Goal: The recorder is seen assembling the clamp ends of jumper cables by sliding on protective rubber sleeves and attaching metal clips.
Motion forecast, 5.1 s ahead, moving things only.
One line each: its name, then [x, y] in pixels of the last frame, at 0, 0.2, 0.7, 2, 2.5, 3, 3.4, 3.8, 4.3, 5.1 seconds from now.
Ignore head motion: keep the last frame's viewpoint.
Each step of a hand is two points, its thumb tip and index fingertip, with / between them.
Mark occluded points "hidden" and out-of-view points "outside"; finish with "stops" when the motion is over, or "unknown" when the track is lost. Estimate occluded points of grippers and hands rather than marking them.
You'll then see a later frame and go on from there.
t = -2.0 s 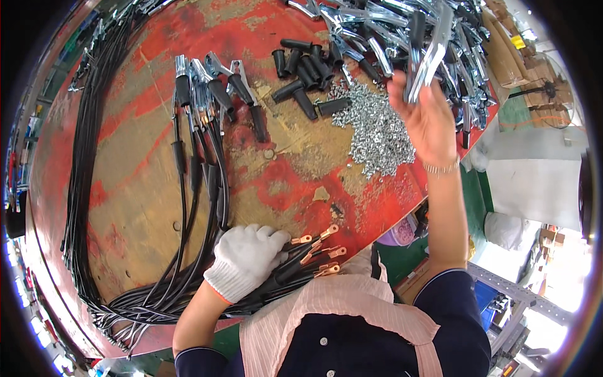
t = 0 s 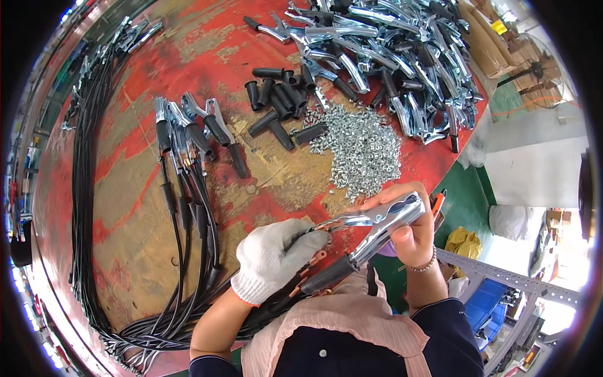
metal clamp with black grip: [382, 228] [384, 226] [300, 177] [273, 169] [309, 178] [326, 182] [316, 180] [316, 181] [313, 175] [312, 177]
black cable with copper lug: [303, 236] [307, 234] hidden [275, 265] hidden hidden hidden hidden hidden hidden
left hand: [319, 237]/[313, 235] [317, 236]/[317, 226] [284, 206]/[295, 205] [278, 207]/[284, 193] [291, 209]/[297, 194] [299, 213]/[301, 191] [296, 214]/[305, 202] [296, 214]/[306, 201] [289, 207]/[296, 190] [290, 209]/[296, 193]
right hand: [397, 239]/[385, 193] [401, 237]/[382, 195] [328, 187]/[332, 185] [400, 177]/[403, 173] [399, 180]/[403, 175] [309, 207]/[311, 199] [301, 204]/[307, 193] [300, 209]/[305, 195] stops

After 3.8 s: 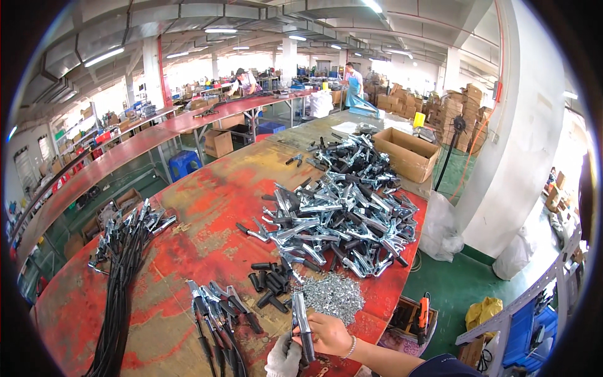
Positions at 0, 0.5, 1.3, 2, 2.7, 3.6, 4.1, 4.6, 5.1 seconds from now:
metal clamp with black grip: [301, 320] [300, 319] [300, 320] [303, 319] [308, 320] [173, 299] [191, 306] stops
metal clamp with black grip: [391, 250] [391, 250] [391, 250] [391, 250] [391, 250] [391, 250] [395, 245] [408, 275] [363, 312]
black cable with copper lug: hidden hidden hidden hidden [296, 343] [212, 362] [206, 344] stops
left hand: [297, 343]/[301, 335] [293, 344]/[295, 334] [293, 344]/[295, 335] [294, 342]/[297, 336] [294, 345]/[292, 330] [197, 328]/[188, 316] outside/[267, 372] outside outside
right hand: [298, 339]/[299, 331] [297, 338]/[298, 331] [297, 338]/[299, 332] [297, 337]/[301, 332] [308, 347]/[300, 336] [386, 261]/[394, 245] [393, 250]/[396, 234] [421, 271]/[397, 265] [379, 307]/[352, 310]

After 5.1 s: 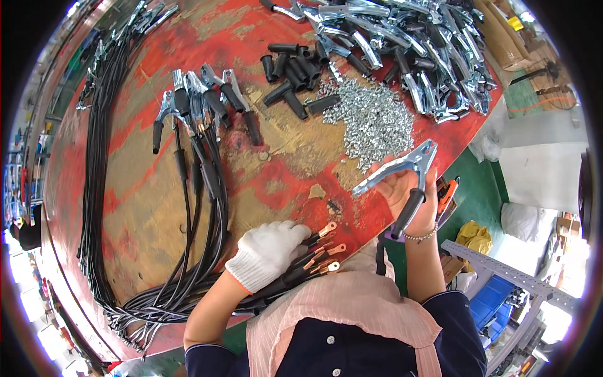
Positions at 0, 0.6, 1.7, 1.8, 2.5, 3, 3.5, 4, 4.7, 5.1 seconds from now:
metal clamp with black grip: [417, 168] [409, 181] [381, 205] [383, 205] [325, 167] [357, 183] [372, 194] [345, 185] [291, 146] [308, 147]
black cable with copper lug: [309, 241] [261, 224] [306, 210] [307, 210] [312, 199] [315, 193] [319, 205] hidden hidden hidden
left hand: [304, 249]/[302, 235] [264, 219]/[263, 210] [320, 216]/[315, 216] [319, 217]/[315, 217] [305, 194]/[316, 193] [314, 199]/[319, 192] [321, 213]/[329, 204] [300, 204]/[303, 174] [282, 181]/[297, 186] [296, 186]/[308, 175]
right hand: [438, 171]/[403, 154] [424, 193]/[393, 161] [368, 237]/[370, 184] [368, 236]/[370, 184] [362, 160]/[364, 146] [345, 181]/[339, 172] [345, 191]/[336, 157] [377, 179]/[372, 160] [402, 174]/[406, 168] [403, 170]/[407, 166]

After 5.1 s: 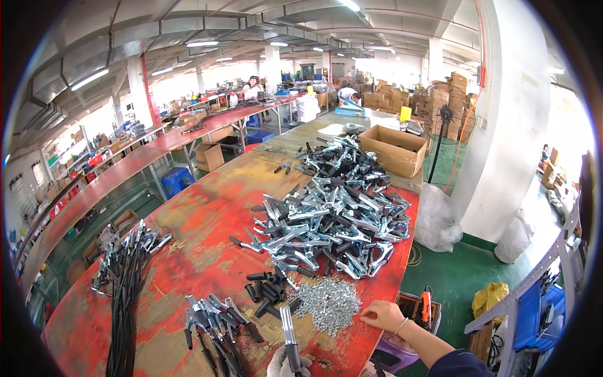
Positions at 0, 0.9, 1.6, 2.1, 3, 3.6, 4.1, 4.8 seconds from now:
metal clamp with black grip: [289, 334] [294, 335] [305, 332] [307, 332] [304, 340] [188, 322] stops
metal clamp with black grip: hidden hidden hidden hidden hidden hidden [344, 232] [346, 313]
black cable with copper lug: hidden hidden [296, 356] [296, 355] [295, 359] outside outside outside
left hand: [290, 356]/[296, 349] [292, 356]/[294, 349] [299, 358]/[298, 347] [299, 358]/[298, 347] [294, 360]/[294, 349] [206, 349]/[193, 344] outside outside
right hand: [361, 319]/[363, 316] [299, 357]/[302, 348] [300, 350]/[295, 346] [299, 352]/[297, 345] [311, 361]/[309, 352] [353, 245]/[350, 238] [340, 235]/[339, 231] [353, 306]/[335, 302]

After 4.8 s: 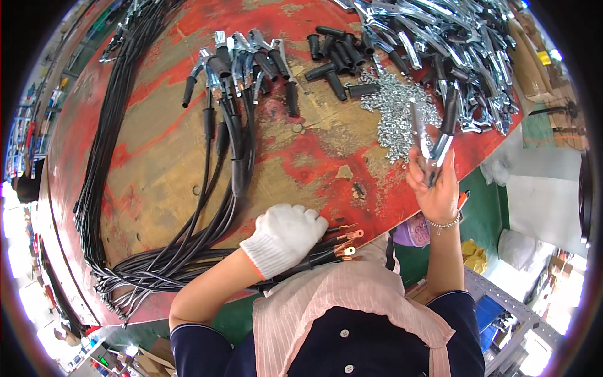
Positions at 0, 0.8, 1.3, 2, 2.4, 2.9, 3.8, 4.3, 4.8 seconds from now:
metal clamp with black grip: [433, 153] [428, 183] [430, 188] [427, 189] [413, 198] [413, 199] [405, 191] [370, 152] [401, 182]
black cable with copper lug: [328, 231] [307, 155] [333, 177] [337, 192] [339, 191] [343, 190] [359, 179] [344, 157] [355, 175]
left hand: [312, 235]/[310, 228] [319, 164]/[318, 157] [332, 184]/[340, 187] [337, 198]/[336, 194] [350, 198]/[341, 197] [353, 192]/[342, 197] [356, 183]/[362, 177] [339, 165]/[346, 160] [356, 180]/[359, 173]
right hand: [449, 153]/[428, 127] [444, 192]/[427, 162] [430, 211]/[429, 171] [424, 216]/[431, 172] [418, 216]/[422, 174] [422, 218]/[422, 177] [442, 178]/[433, 148] [381, 155]/[384, 144] [377, 157]/[374, 158]

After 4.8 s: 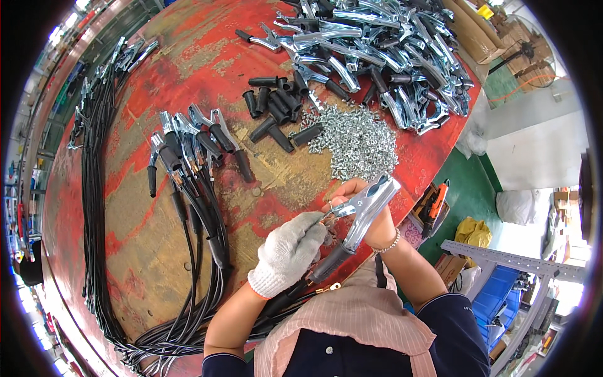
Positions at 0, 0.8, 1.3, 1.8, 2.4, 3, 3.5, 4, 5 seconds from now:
metal clamp with black grip: [364, 215] [353, 212] [293, 182] [314, 188] [323, 191] [343, 187] [346, 188] [347, 190] [350, 192]
black cable with copper lug: [318, 222] hidden hidden hidden [302, 207] [309, 208] stops
left hand: [320, 229]/[322, 218] [306, 222]/[311, 199] [292, 210]/[297, 199] [298, 214]/[306, 196] [296, 214]/[304, 196] [310, 218]/[313, 197] stops
right hand: [334, 199]/[333, 200] [361, 216]/[355, 207] [381, 189]/[385, 186] [387, 188]/[390, 184] [383, 191]/[387, 186] [321, 208]/[321, 199] stops

